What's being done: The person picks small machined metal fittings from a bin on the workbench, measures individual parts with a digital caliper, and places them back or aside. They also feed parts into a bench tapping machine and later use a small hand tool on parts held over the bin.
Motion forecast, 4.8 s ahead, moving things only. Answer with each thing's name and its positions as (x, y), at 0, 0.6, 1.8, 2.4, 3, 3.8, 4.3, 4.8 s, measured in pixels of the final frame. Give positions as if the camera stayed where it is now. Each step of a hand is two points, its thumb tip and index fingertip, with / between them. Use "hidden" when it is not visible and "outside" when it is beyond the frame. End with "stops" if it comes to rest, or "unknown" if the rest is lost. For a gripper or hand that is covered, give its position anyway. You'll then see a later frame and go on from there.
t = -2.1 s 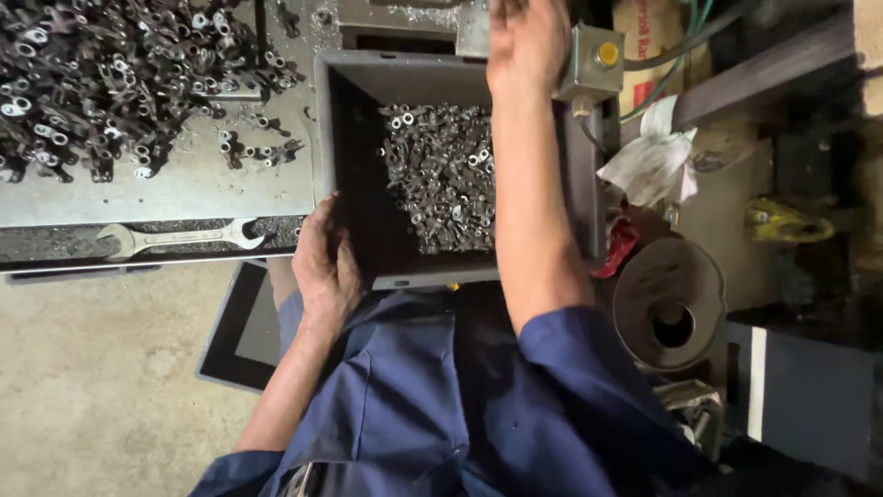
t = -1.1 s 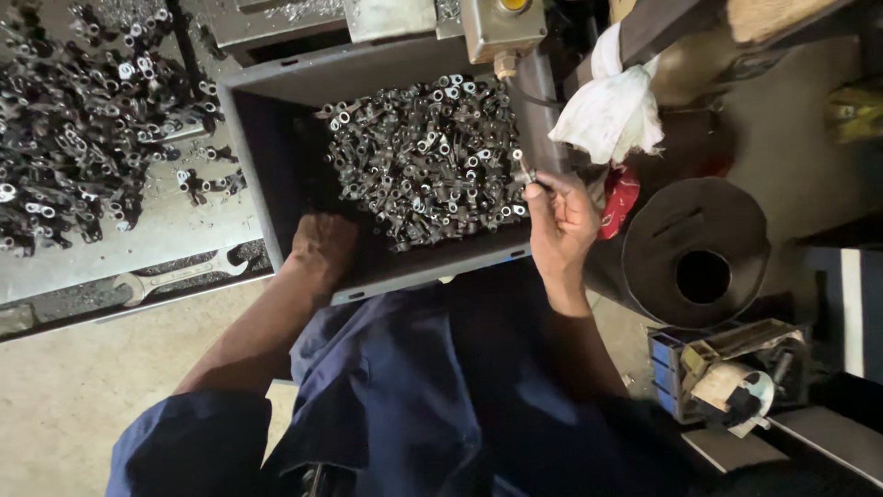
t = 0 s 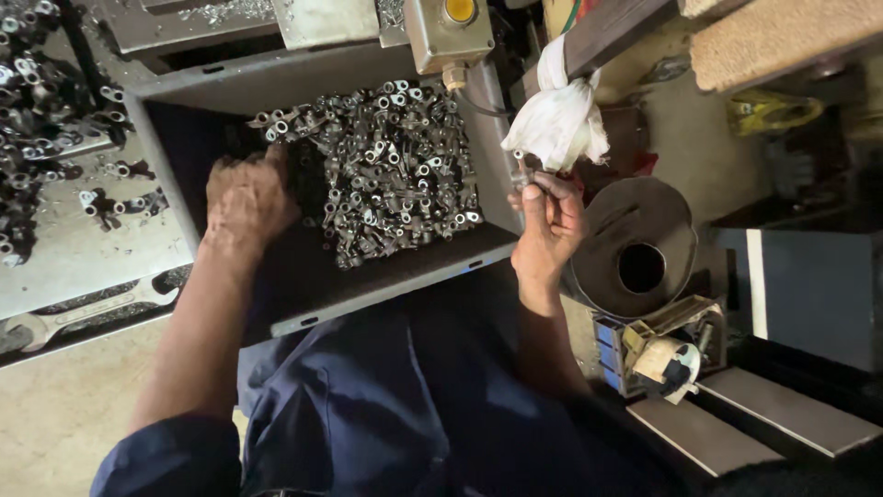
small metal fitting: (523, 173) (525, 172) (515, 154) (519, 144) (514, 144) (511, 144) (514, 141) (518, 137)
small heap of machined metal fittings: (379, 168) (385, 164) (351, 156) stops
left hand: (277, 190)/(277, 163) (393, 153)/(359, 92) (259, 295)/(250, 265) outside (584, 488)/(634, 456) (553, 458)/(608, 446) (379, 373)/(446, 358) (81, 483)/(73, 478)
right hand: (530, 189)/(538, 179) (534, 190)/(543, 179) (524, 164)/(525, 155) (527, 152)/(533, 144) (520, 158)/(527, 147) (519, 156)/(527, 147) (524, 155)/(531, 145) (527, 145)/(529, 140)

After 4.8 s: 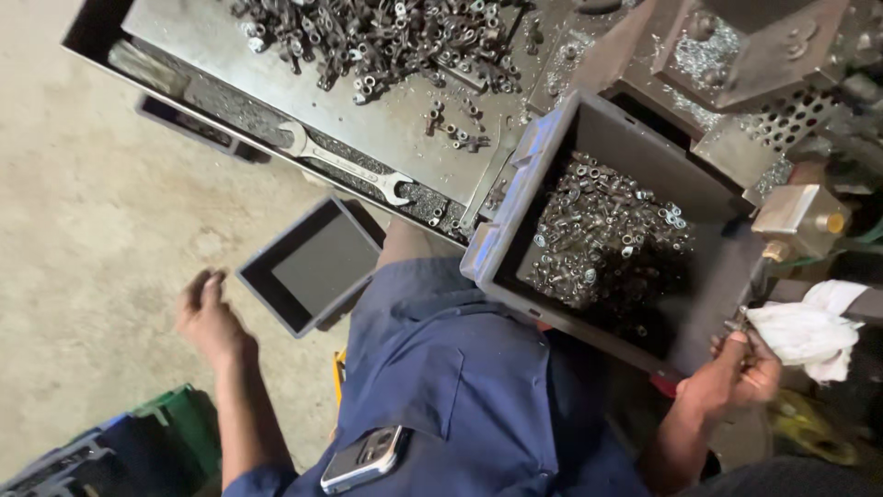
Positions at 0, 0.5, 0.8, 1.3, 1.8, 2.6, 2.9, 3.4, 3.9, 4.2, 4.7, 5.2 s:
small metal fitting: (738, 323) (729, 325) (724, 325) (719, 319) (725, 311) (724, 314) (725, 316) (727, 318) (729, 320) (726, 321) (730, 325) (732, 325)
large heap of metal fittings: (379, 34) (379, 34) (379, 34) outside outside outside outside outside (440, 86) stops
left hand: (215, 278)/(209, 268) (288, 228)/(284, 218) (349, 145)/(342, 121) (401, 11)/outside (498, 89)/(473, 40) outside outside (436, 47)/(412, 2) (256, 55)/(235, 30) (189, 210)/(186, 201) (256, 199)/(254, 188) (440, 214)/(435, 204)
right hand: (742, 334)/(746, 332) (728, 336)/(734, 335) (722, 338)/(730, 335) (722, 310)/(725, 308) (725, 297)/(725, 293) (729, 311)/(732, 308) (725, 293)/(727, 292) (725, 280)/(728, 279) (727, 332)/(737, 326) (722, 333)/(725, 331) (730, 338)/(736, 333) (733, 335)/(738, 333)

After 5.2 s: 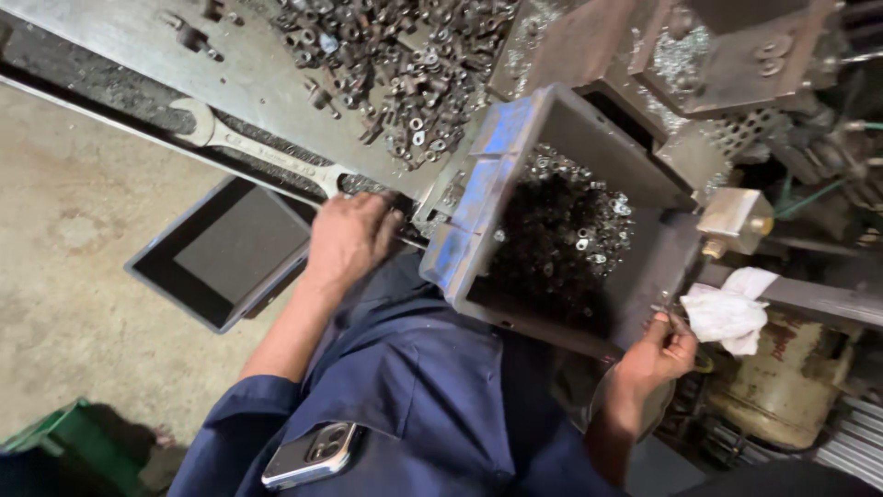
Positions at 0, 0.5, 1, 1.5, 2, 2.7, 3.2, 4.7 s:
gray plastic bin: (566, 228) (566, 228) (565, 234) (533, 255) (530, 264) (526, 258) (577, 244) (577, 244)
small metal fitting: (662, 306) (659, 312) (661, 319) (630, 362) (641, 384) (656, 349) (636, 351) (664, 311)
small heap of machined metal fittings: (563, 224) (563, 224) (563, 224) (537, 263) (538, 272) (544, 264) (550, 264) (564, 241)
left hand: (395, 217)/(388, 204) (421, 217)/(411, 194) (477, 282)/(459, 226) (420, 292)/(414, 246) (404, 288)/(400, 254) (416, 285)/(409, 250) (547, 299)/(567, 261) (526, 300)/(546, 264)
right hand: (663, 315)/(667, 313) (657, 325)/(666, 323) (673, 328)/(668, 318) (636, 373)/(627, 360) (645, 393)/(640, 381) (665, 360)/(667, 347) (636, 365)/(646, 361) (661, 326)/(669, 320)

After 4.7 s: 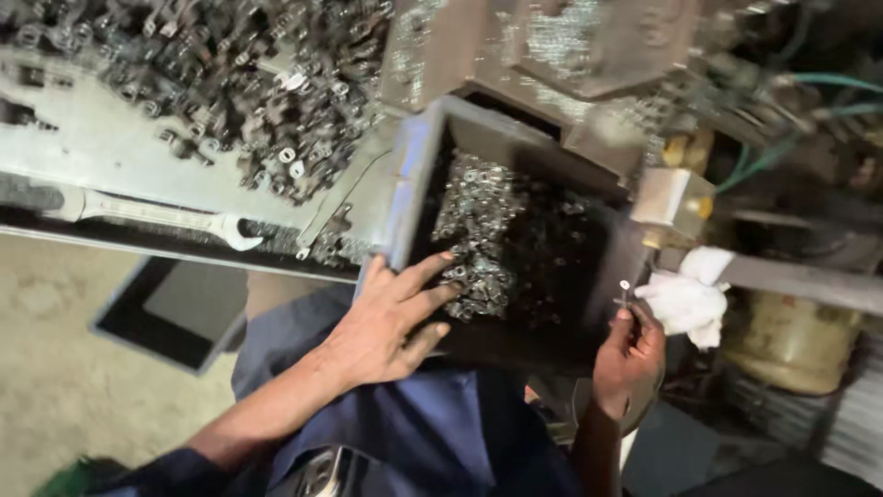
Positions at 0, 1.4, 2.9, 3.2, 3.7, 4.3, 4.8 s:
small metal fitting: (624, 298) (634, 310) (609, 296) (609, 306) (607, 305) (603, 302) hidden
dark open-end wrench: (345, 186) (345, 186) (281, 239) (271, 135) outside outside (394, 5)
left hand: (440, 332)/(453, 290) (88, 448)/(202, 327) (226, 303)/(230, 301) (239, 206)/(242, 198) outside/(362, 4) outside outside
right hand: (622, 316)/(630, 307) (636, 323)/(643, 317) (607, 310)/(622, 304) (607, 321)/(618, 315) (607, 321)/(616, 314) (601, 320)/(609, 313) (595, 323)/(607, 316)

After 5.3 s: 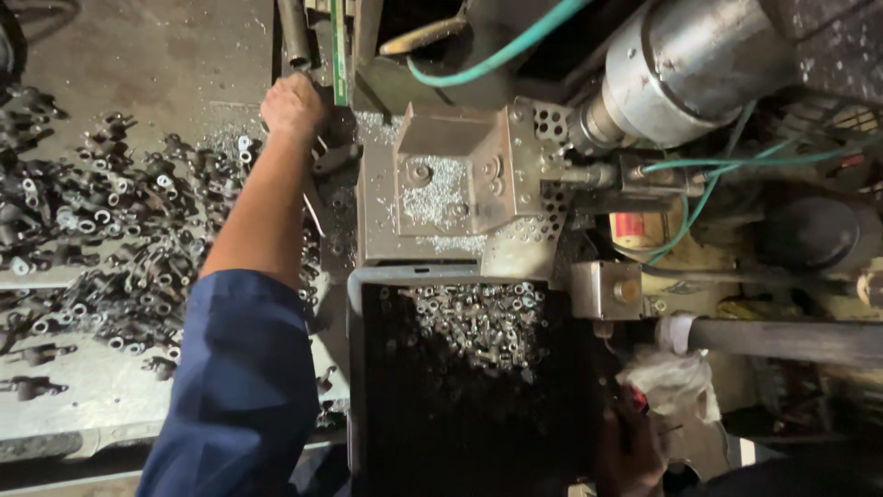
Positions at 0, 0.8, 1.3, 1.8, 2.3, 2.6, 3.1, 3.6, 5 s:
small metal fitting: hidden (628, 384) (667, 443) (760, 481) (793, 482) (806, 493) outside outside outside
teal T-handle hex key: (271, 179) (165, 426) (268, 494) outside outside outside outside outside outside
left hand: (310, 84)/(306, 88) (120, 402)/(120, 372) (273, 472)/(262, 436) outside/(772, 441) outside outside unknown
right hand: (614, 411)/(620, 401) (635, 403)/(645, 394) (688, 465)/(688, 432) outside/(790, 421) outside/(824, 432) outside/(829, 446) outside outside/(826, 467) outside

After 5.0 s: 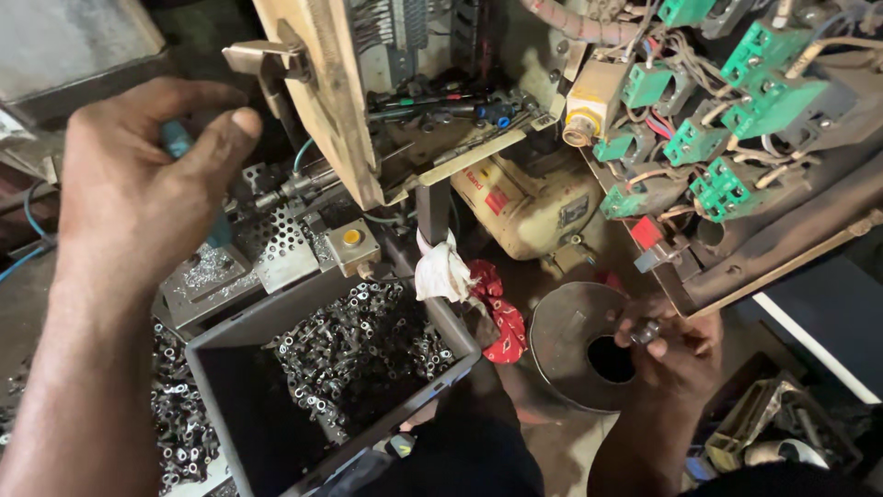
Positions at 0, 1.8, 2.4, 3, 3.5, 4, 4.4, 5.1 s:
small metal fitting: (644, 331) (539, 370) outside outside (445, 323) stops
teal T-handle hex key: (190, 173) hidden outside outside outside outside outside (361, 402)
left hand: (246, 117)/(232, 100) (189, 390)/(194, 378) outside outside outside/(199, 493) unknown
right hand: (659, 348)/(654, 297) (553, 374)/(549, 362) (403, 495)/(390, 491) (379, 486)/(367, 486) (458, 331)/(455, 316) stops

